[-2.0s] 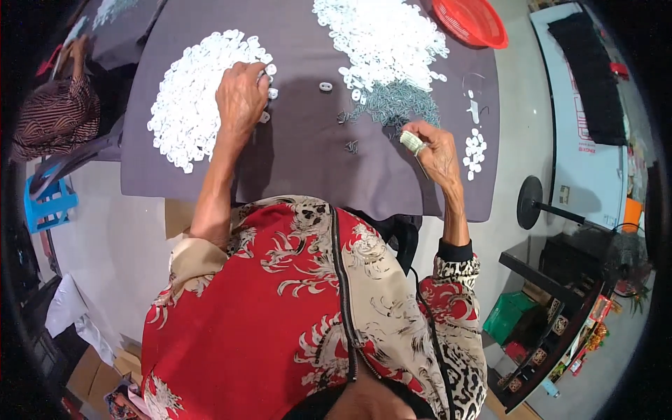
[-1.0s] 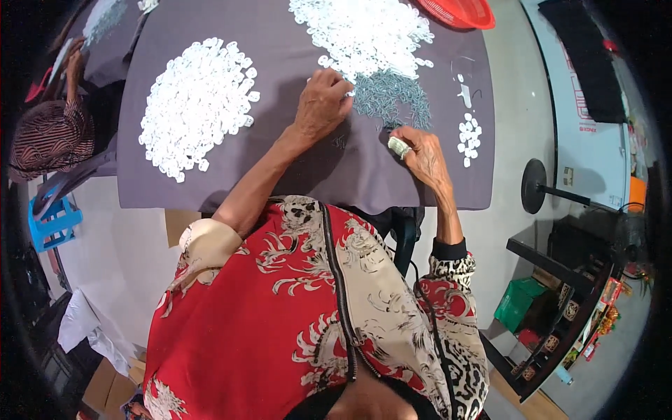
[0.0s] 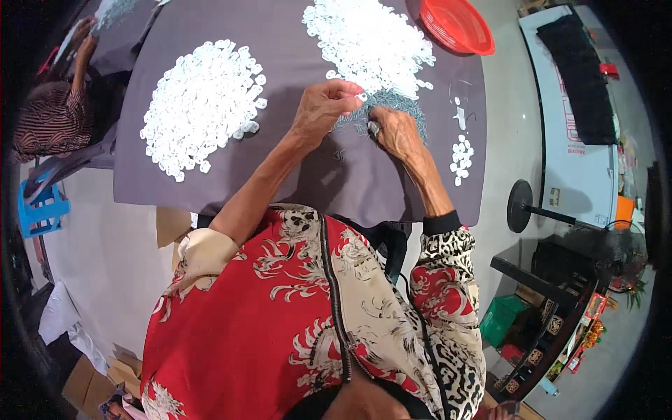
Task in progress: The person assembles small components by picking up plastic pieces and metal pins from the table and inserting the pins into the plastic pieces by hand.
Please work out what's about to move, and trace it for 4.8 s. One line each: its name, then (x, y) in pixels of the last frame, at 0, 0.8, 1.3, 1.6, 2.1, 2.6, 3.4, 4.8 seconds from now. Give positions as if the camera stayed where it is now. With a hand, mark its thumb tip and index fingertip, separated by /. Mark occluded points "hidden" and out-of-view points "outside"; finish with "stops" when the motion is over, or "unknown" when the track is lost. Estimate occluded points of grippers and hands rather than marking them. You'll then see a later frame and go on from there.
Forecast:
small white plastic ring piece: (362, 97) (402, 72) (433, 88) (427, 91) (417, 95) (429, 90) (431, 88) (434, 106)
thin metal pin: hidden (424, 90) (435, 84) (426, 85) (421, 83) (436, 91) (439, 94) (435, 101)
left hand: (359, 103)/(361, 95) (402, 74)/(405, 69) (423, 85)/(429, 83) (420, 86)/(421, 87) (417, 85)/(417, 84) (427, 93)/(427, 81) (430, 91)/(429, 82) (433, 105)/(433, 101)
right hand: (380, 121)/(375, 117) (440, 85)/(430, 85) (444, 83)/(440, 80) (440, 92)/(432, 83) (432, 102)/(423, 82) (450, 99)/(445, 85) (460, 108)/(456, 93) (453, 113)/(445, 98)

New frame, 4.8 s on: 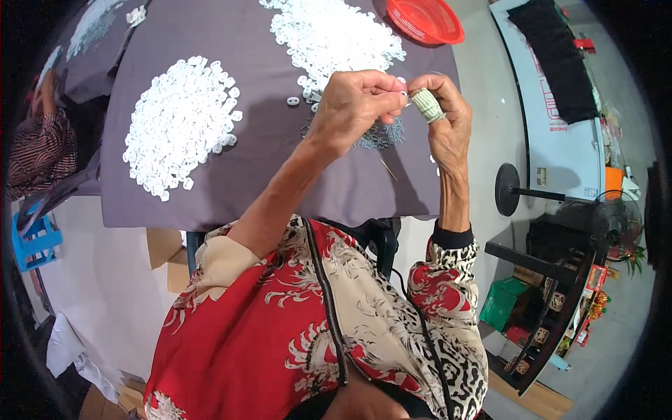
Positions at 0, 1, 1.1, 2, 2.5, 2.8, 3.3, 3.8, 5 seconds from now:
small white plastic ring piece: (404, 99) (307, 38) (307, 40) (402, 94) (401, 88) (405, 92) (406, 96) (407, 99) (405, 93)
white two-hole plastic piece: (293, 101) hidden hidden (429, 86) (421, 86) (417, 87) (420, 89) (428, 84) (413, 88)
left hand: (403, 98)/(403, 94) (294, 32)/(299, 29) (296, 32)/(301, 29) (397, 86)/(397, 84) (397, 85)/(398, 82) (402, 85)/(401, 84) (402, 90)/(402, 88) (404, 94)/(405, 91) (406, 95)/(403, 88)
right hand: (425, 103)/(415, 90) (297, 104)/(296, 102) (297, 103)/(295, 100) (420, 95)/(414, 71) (418, 97)/(411, 76) (418, 94)/(406, 82) (417, 93)/(406, 82) (430, 90)/(420, 77) (427, 102)/(415, 82)

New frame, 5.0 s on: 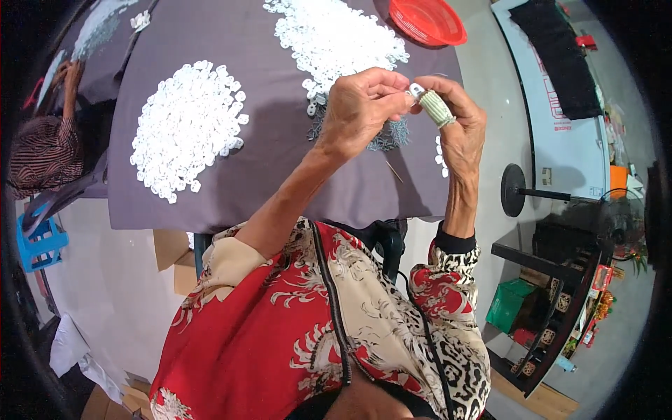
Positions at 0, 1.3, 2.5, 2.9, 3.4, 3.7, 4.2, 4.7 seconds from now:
white two-hole plastic piece: (417, 90) (404, 101) hidden hidden hidden hidden (402, 100) (404, 99)
left hand: (411, 98)/(408, 90) (397, 89)/(403, 97) (398, 106)/(399, 111) (401, 109)/(401, 113) (393, 107)/(393, 110) (395, 108)/(395, 111) (393, 89)/(398, 97) (395, 93)/(398, 97)
right hand: (432, 104)/(420, 84) (414, 117)/(407, 90) (397, 119)/(409, 114) (402, 125)/(409, 117) (395, 125)/(403, 117) (396, 125)/(403, 116) (404, 113)/(408, 97) (420, 106)/(411, 100)

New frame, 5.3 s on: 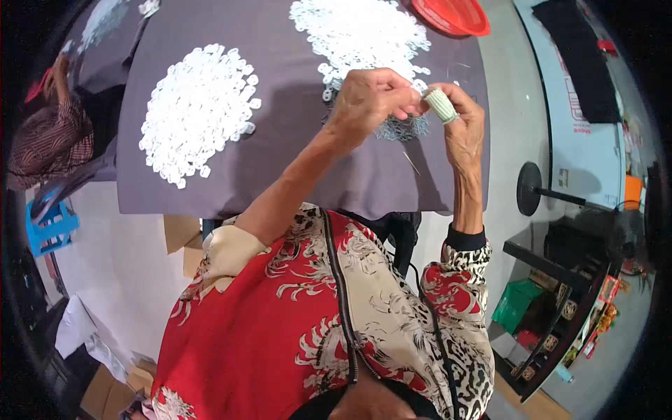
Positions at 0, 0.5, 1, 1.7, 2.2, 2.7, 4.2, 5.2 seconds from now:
small white plastic ring piece: hidden hidden (338, 79) (345, 80) (354, 79) (363, 83) (391, 81) (435, 72)
thin metal pin: hidden hidden hidden hidden hidden hidden (397, 78) (441, 73)
left hand: (410, 91)/(410, 94) (237, 80)/(230, 74) (338, 85)/(337, 77) (346, 83)/(345, 75) (356, 83)/(353, 79) (365, 89)/(362, 82) (390, 74)/(394, 82) (436, 78)/(437, 56)
right hand: (434, 100)/(424, 94) (399, 143)/(398, 139) (390, 130)/(382, 118) (381, 114)/(378, 110) (387, 89)/(383, 91) (392, 89)/(388, 92) (405, 84)/(401, 73) (453, 81)/(443, 72)

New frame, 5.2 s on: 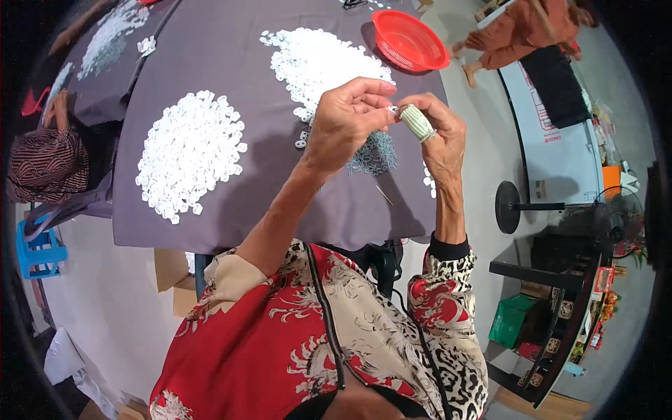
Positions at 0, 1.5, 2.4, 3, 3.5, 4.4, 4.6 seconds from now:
small white plastic ring piece: (393, 109) (392, 109) (394, 111) (386, 109) (321, 70) (348, 93) (369, 102)
white two-hole plastic piece: hidden hidden hidden hidden hidden (369, 103) (384, 105)
left hand: (394, 114)/(395, 95) (387, 108)/(390, 102) (390, 113)/(392, 108) (383, 108)/(385, 104) (318, 71)/(322, 70) (345, 86)/(346, 87) (364, 97)/(367, 97)
right hand: (410, 115)/(400, 108) (412, 114)/(402, 105) (413, 117)/(403, 107) (410, 120)/(396, 107) (346, 126)/(344, 122) (378, 101)/(362, 95) (398, 102)/(381, 91)

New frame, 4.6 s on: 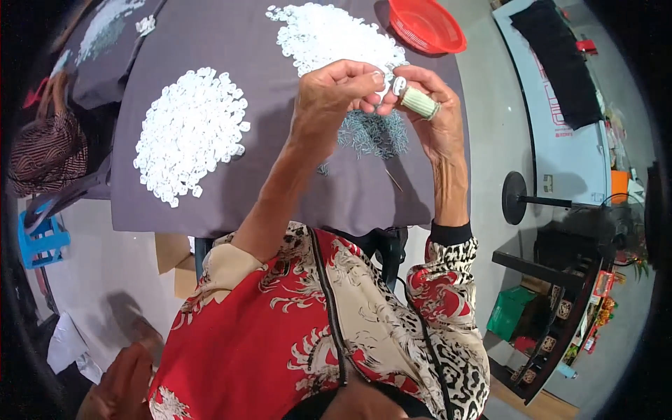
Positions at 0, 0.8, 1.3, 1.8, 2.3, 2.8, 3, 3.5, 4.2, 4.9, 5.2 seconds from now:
small white plastic ring piece: (383, 82) (401, 90) (401, 92) (400, 92) (404, 95) hidden hidden hidden hidden hidden hidden
white two-hole plastic piece: (399, 86) (419, 83) (417, 85) (414, 87) (409, 91) (403, 96) (403, 100) (402, 105) (402, 111) (403, 120) (401, 121)
left hand: (379, 77)/(381, 77) (398, 91)/(403, 90) (400, 94)/(403, 96) (400, 96)/(402, 96) (398, 91)/(401, 94) (393, 90)/(399, 96) (396, 90)/(402, 97) (396, 93)/(402, 99) (398, 101)/(403, 106) (401, 109)/(403, 115) (397, 110)/(399, 114)
right hand: (415, 85)/(396, 72) (426, 94)/(420, 72) (424, 97)/(418, 74) (423, 103)/(415, 79) (417, 104)/(408, 81) (411, 112)/(409, 85) (409, 115)/(408, 87) (405, 118)/(406, 96) (402, 120)/(407, 104) (403, 128)/(408, 116) (401, 129)/(409, 119)

